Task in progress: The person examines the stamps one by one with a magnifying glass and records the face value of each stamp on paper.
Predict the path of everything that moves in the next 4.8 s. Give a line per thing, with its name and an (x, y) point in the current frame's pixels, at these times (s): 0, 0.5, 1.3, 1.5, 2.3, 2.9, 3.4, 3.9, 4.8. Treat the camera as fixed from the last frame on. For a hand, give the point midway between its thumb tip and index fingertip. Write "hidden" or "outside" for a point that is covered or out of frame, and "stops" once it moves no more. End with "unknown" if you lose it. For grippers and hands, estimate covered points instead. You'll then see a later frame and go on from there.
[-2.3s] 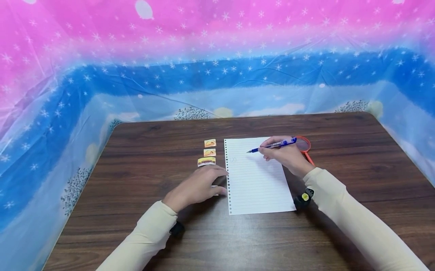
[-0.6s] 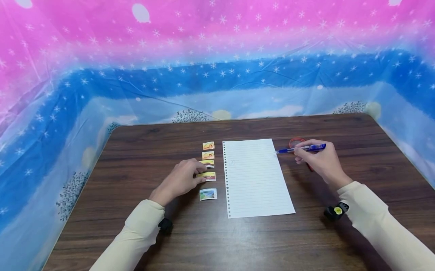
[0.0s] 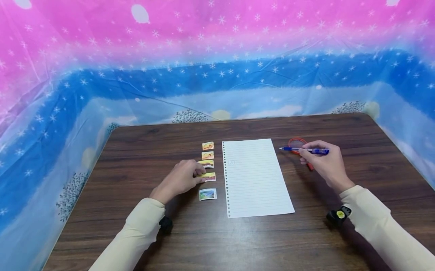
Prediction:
blue ballpoint pen: (304, 151) (305, 154) (297, 162) (296, 164) (291, 168) stops
right hand: (293, 148) (293, 151) (293, 164) (291, 167) (285, 170) (287, 167) (297, 160) stops

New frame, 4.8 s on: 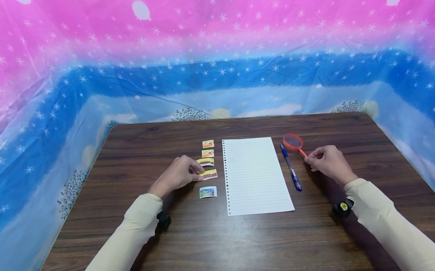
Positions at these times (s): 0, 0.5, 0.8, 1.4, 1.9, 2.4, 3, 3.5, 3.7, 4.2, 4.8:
red magnifying glass: (296, 145) (271, 141) (254, 144) (231, 155) (221, 164) (218, 169) (217, 170) (217, 171) (217, 171) (224, 163) (248, 154)
right hand: (298, 159) (278, 154) (263, 155) (243, 163) (235, 169) (233, 173) (232, 174) (232, 174) (232, 174) (238, 169) (260, 163)

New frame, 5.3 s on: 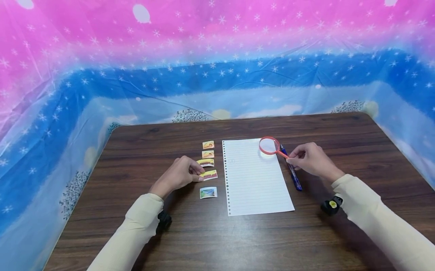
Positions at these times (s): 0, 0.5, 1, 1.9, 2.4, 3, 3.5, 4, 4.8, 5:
red magnifying glass: (273, 148) (292, 148) (300, 148) (302, 150) (303, 150) (300, 147) stops
left hand: (201, 175) (201, 175) (201, 175) (201, 175) (200, 175) (204, 171) (218, 172) (230, 178) (238, 194) (237, 195)
right hand: (281, 160) (297, 160) (303, 163) (302, 164) (303, 164) (300, 160) (289, 164) (283, 167) stops

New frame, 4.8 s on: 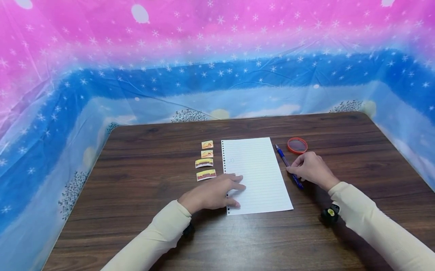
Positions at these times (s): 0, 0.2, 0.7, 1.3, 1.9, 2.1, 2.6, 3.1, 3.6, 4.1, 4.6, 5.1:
blue ballpoint pen: (289, 166) (289, 166) (290, 163) (291, 156) (288, 152) (288, 151) (288, 147) (285, 143) (286, 143) (282, 142) (277, 144) (271, 144)
right hand: (282, 169) (282, 169) (284, 165) (283, 157) (282, 153) (282, 152) (281, 146) (278, 142) (274, 142) (268, 143) (262, 146) (255, 147)

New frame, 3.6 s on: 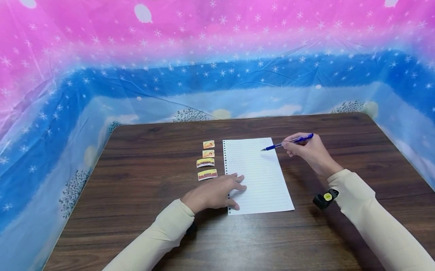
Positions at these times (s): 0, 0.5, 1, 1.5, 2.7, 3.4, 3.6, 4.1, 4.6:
blue ballpoint pen: (287, 143) (283, 142) (279, 144) (273, 144) (264, 148) stops
right hand: (276, 143) (270, 143) (264, 146) (256, 147) (245, 152) stops

